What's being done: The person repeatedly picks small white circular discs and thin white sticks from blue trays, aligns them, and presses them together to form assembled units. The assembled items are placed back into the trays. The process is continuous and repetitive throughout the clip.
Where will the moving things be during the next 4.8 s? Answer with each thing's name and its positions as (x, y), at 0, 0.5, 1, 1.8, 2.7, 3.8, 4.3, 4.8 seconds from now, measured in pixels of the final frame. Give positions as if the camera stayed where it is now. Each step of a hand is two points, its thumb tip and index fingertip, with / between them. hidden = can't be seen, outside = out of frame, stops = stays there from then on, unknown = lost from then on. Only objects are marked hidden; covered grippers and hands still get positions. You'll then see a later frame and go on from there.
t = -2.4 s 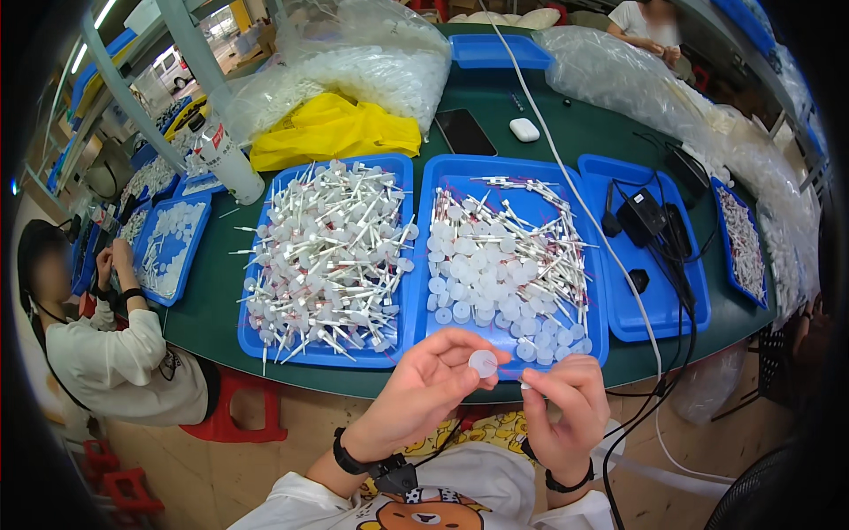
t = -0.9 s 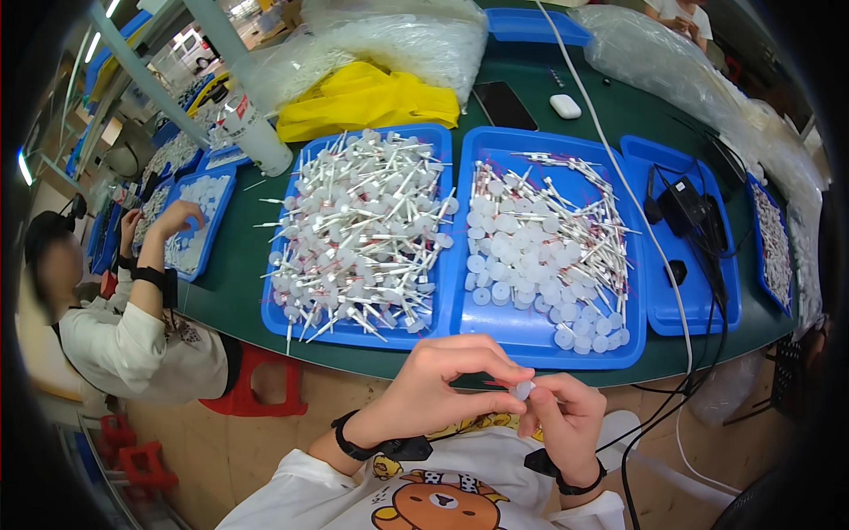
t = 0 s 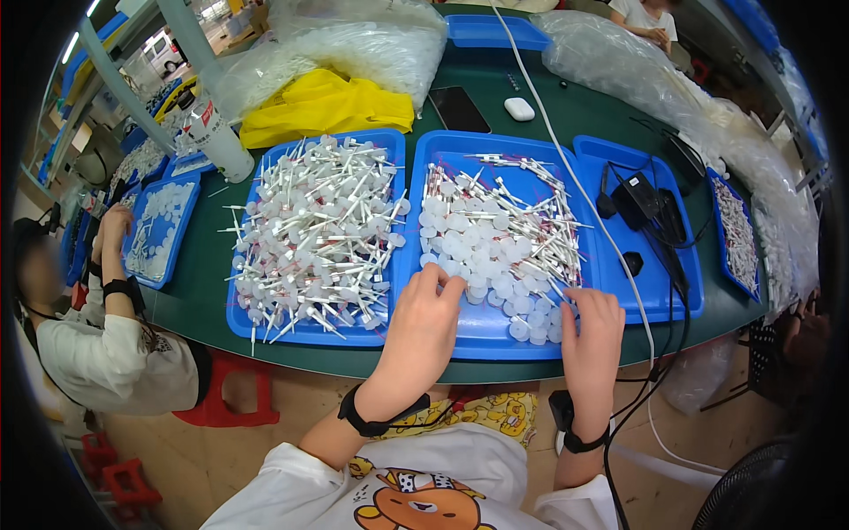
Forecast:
white circular disc: hidden hidden (474, 324) (483, 372) (485, 390) hidden hidden hidden
thin white stick with red wire: hidden hidden (562, 344) (514, 381) (500, 391) hidden hidden hidden
left hand: (451, 308)/(460, 287) (448, 302)/(451, 280) (467, 342)/(474, 306) (470, 391)/(486, 350) (473, 402)/(487, 373) (425, 313)/(424, 292) (452, 311)/(458, 296) (459, 308)/(462, 288)
right hand: (565, 307)/(568, 299) (561, 290)/(567, 288) (564, 354)/(579, 344) (530, 399)/(532, 382) (506, 395)/(502, 385) (545, 367)/(546, 366) (567, 317)/(572, 297) (579, 307)/(585, 294)

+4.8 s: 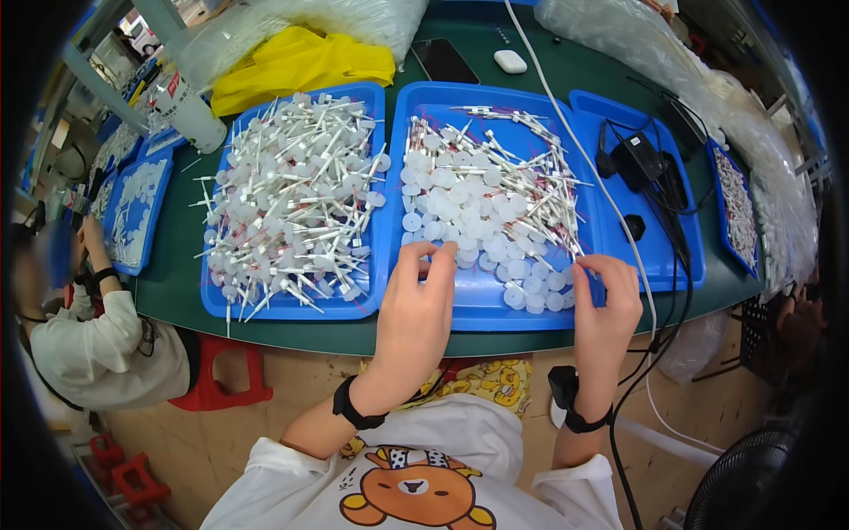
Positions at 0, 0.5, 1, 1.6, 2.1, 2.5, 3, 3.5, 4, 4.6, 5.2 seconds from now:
white circular disc: hidden (470, 296) (490, 331) (487, 325) (487, 332) (482, 330) (497, 358) (492, 378) (479, 364) (452, 361) (461, 375)
thin white stick with red wire: hidden (570, 311) (541, 344) (532, 344) (531, 340) (526, 352) (521, 363) (510, 377) (492, 365) (488, 371) (494, 392)
left hand: (447, 273)/(449, 251) (464, 313)/(471, 278) (468, 343)/(497, 305) (470, 344)/(490, 301) (474, 352)/(498, 315) (468, 348)/(484, 308) (481, 380)/(497, 341) (476, 388)/(490, 364) (466, 385)/(477, 351) (443, 380)/(451, 342) (445, 393)/(461, 356)
right hand: (578, 272)/(585, 259) (578, 328)/(577, 304) (553, 351)/(547, 333) (545, 366)/(546, 335) (549, 369)/(546, 333) (536, 384)/(537, 358) (522, 374)/(533, 351) (504, 384)/(512, 374) (490, 374)/(487, 365) (493, 383)/(496, 371) (508, 407)/(506, 420)

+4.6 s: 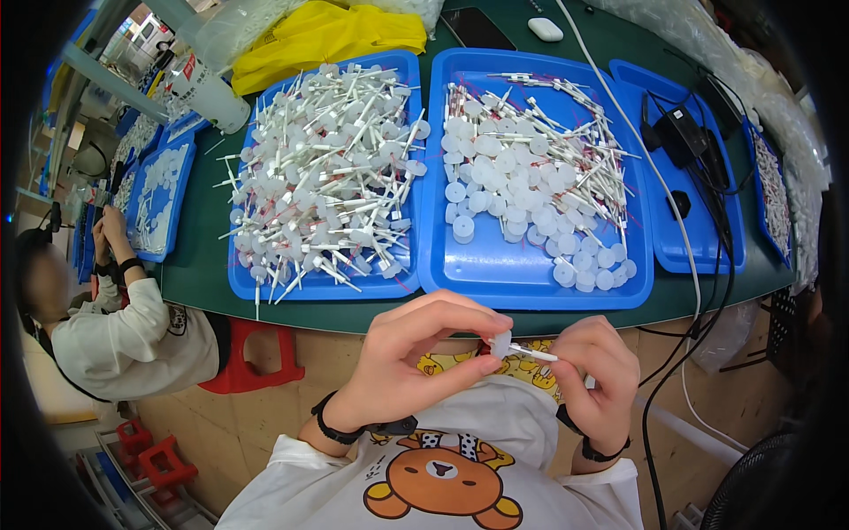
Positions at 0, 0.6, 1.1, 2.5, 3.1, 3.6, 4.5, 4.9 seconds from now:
white circular disc: (501, 344) (510, 359) (380, 278) hidden hidden hidden hidden hidden
thin white stick with red wire: (536, 354) (542, 377) (416, 271) hidden hidden hidden hidden hidden
white circular disc: hidden hidden hidden (513, 232) (510, 232) (532, 300) (551, 322) (550, 341)
thin white stick with red wire: hidden hidden hidden hidden hidden (679, 301) (640, 353) (599, 356)
left hand: (491, 365)/(502, 323) (492, 379)/(511, 339) (379, 299)/(362, 259) (513, 248)/(511, 228) (515, 248)/(505, 228) (517, 324)/(538, 273) (530, 352)/(555, 296) (534, 368)/(560, 314)
right hand: (541, 367)/(545, 354) (556, 393)/(553, 408) (552, 366)/(552, 349) (597, 243)/(600, 226) (599, 244)/(609, 236) (640, 304)/(653, 288) (588, 357)/(613, 328) (565, 351)/(581, 334)

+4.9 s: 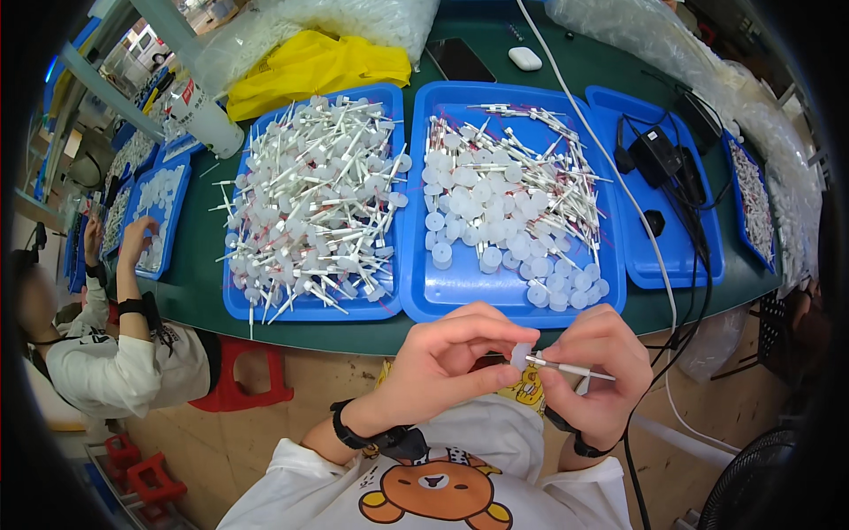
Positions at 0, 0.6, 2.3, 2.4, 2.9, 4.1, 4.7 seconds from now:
white circular disc: (521, 355) (501, 370) hidden hidden hidden hidden hidden
thin white stick with red wire: (569, 368) (516, 371) hidden hidden hidden hidden hidden
white circular disc: hidden hidden (494, 265) (493, 266) (487, 288) (486, 322) (505, 342)
thin white stick with red wire: hidden hidden hidden hidden hidden (556, 328) (526, 349)
left hand: (508, 381)/(531, 330) (490, 383)/(513, 352) (485, 278)/(494, 261) (485, 279)/(492, 259) (488, 304)/(490, 270) (475, 342)/(495, 300) (493, 363)/(509, 322)
right hand: (537, 365)/(550, 348) (515, 381)/(516, 371) (575, 262)/(580, 245) (573, 262)/(578, 245) (586, 252)/(591, 234) (564, 341)/(569, 327) (525, 358)/(537, 342)

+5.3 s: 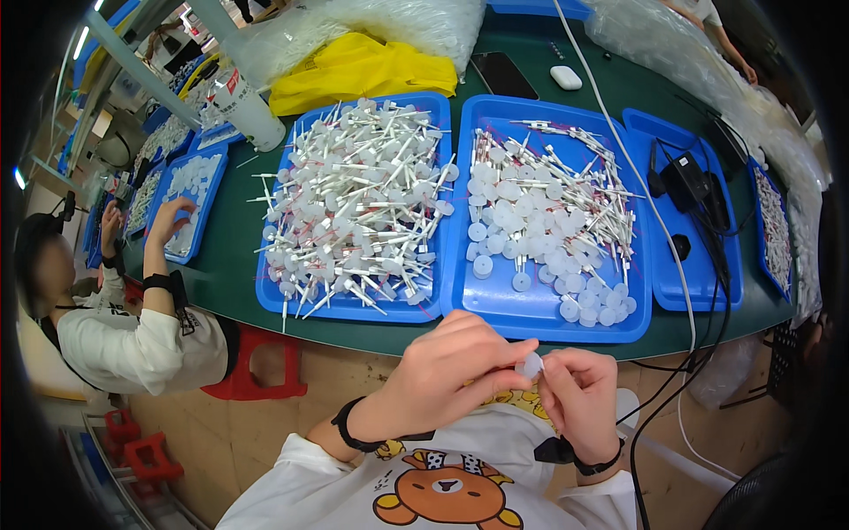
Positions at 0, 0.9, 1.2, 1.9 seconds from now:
left hand: (519, 388)/(531, 346) (516, 298)/(526, 263) (521, 300)/(533, 278) (532, 305)/(534, 290)
right hand: (540, 369)/(526, 370) (601, 299)/(603, 282) (596, 292)/(600, 264) (582, 280)/(589, 255)

